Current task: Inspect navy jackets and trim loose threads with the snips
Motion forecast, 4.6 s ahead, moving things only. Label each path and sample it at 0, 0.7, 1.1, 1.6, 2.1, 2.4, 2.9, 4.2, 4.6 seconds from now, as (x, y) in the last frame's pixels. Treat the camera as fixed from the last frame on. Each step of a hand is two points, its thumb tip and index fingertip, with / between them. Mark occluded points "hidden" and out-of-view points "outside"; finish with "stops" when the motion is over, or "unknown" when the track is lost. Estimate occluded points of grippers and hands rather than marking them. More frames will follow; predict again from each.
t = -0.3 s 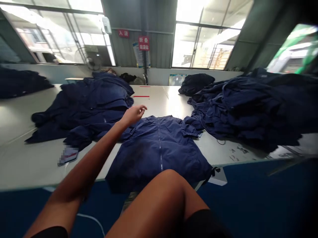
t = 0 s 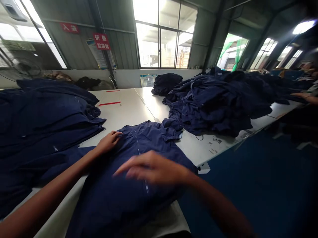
navy hooded zip jacket: (142, 169) (137, 153) (135, 145) (141, 161) (129, 138) (136, 148) (139, 148) (140, 149) (136, 152)
left hand: (121, 137)/(123, 135) (120, 128)/(120, 125) (123, 129)/(123, 131) (127, 154)/(124, 156) (115, 119)/(116, 113) (125, 128)/(125, 124) (128, 123)/(127, 121) (124, 118)/(125, 118) (123, 118)/(123, 118)

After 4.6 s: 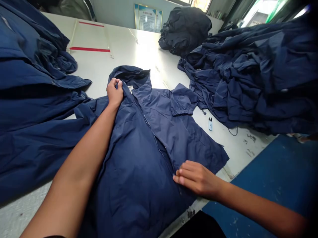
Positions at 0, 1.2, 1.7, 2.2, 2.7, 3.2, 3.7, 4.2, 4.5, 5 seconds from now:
navy hooded zip jacket: (152, 145) (153, 144) (159, 140) (160, 138) (159, 145) (149, 145) (155, 148) (155, 158) (152, 148) (150, 145)
right hand: (177, 177)/(180, 189) (133, 93)/(134, 91) (181, 65)/(179, 68) (193, 98)/(187, 96) (196, 129)/(191, 124) (173, 137)/(167, 130) (175, 155)/(166, 143) (164, 133)/(160, 133) (145, 111)/(143, 109) (147, 114)/(143, 110)

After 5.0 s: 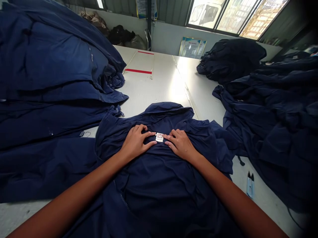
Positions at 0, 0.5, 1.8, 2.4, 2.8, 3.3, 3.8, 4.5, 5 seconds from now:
navy hooded zip jacket: (159, 182) (159, 178) (157, 172) (161, 175) (159, 175) (160, 175) (157, 179) (152, 189) (155, 185)
left hand: (156, 142)/(155, 134) (151, 136)/(148, 121) (143, 131)/(137, 120) (152, 142)/(140, 122) (143, 131)/(140, 122) (157, 148)/(156, 131) (156, 150)/(155, 131) (155, 152)/(155, 131) (155, 148)/(156, 131)
right hand: (166, 142)/(162, 136) (165, 142)/(164, 129) (150, 113)/(145, 109) (174, 115)/(169, 112) (175, 115)/(172, 111) (167, 126)/(164, 127) (163, 132)/(165, 135) (158, 138)/(159, 139) outside

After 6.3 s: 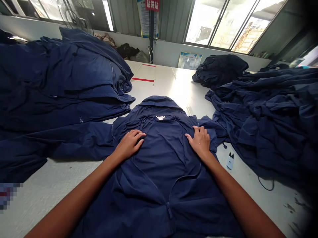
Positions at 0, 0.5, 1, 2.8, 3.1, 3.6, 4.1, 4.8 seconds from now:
left hand: (144, 140)/(146, 136) (158, 139)/(160, 134) (182, 135)/(183, 137) (95, 123)/(91, 119) (73, 112)/(79, 108) (131, 134)/(130, 130) (109, 133)/(117, 126) (108, 132)/(117, 119)
right hand: (188, 134)/(193, 128) (198, 130)/(197, 130) unknown

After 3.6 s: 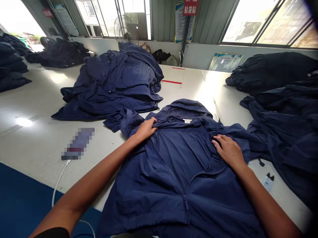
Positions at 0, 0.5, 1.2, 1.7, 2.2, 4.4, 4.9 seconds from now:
navy hooded zip jacket: (184, 165) (181, 165) (179, 159) (178, 165) (179, 167) (188, 154) (187, 176)
left hand: (157, 127)/(157, 124) (141, 123)/(147, 118) (140, 122)/(148, 112) (156, 138)/(161, 136) (183, 216)/(184, 198) (189, 166)/(189, 159) (101, 99)/(98, 94)
right hand: (215, 140)/(213, 137) (154, 142)/(152, 133) (157, 142)/(155, 132) (182, 137)/(179, 134) (188, 200)/(181, 193) (196, 66)/(191, 63) (181, 192)/(174, 178)

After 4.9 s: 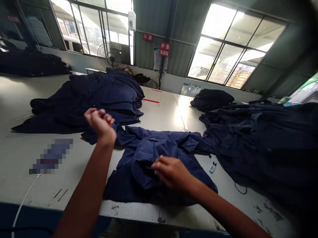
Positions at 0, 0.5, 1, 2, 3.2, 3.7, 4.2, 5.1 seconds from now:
navy hooded zip jacket: (160, 162) (161, 162) (158, 166) (160, 167) (164, 164) (153, 163) (161, 165) (156, 163)
left hand: (101, 111)/(100, 107) (147, 167)/(152, 154) (150, 169)/(153, 156) (153, 202)/(160, 188) (152, 158)/(155, 152) (144, 160)/(148, 153) (146, 169)/(148, 162) (134, 172)/(141, 169)
right hand: (156, 172)/(152, 166) (182, 163)/(174, 152) (158, 179)/(154, 163) (163, 166)/(161, 156) (171, 164)/(168, 160) unknown

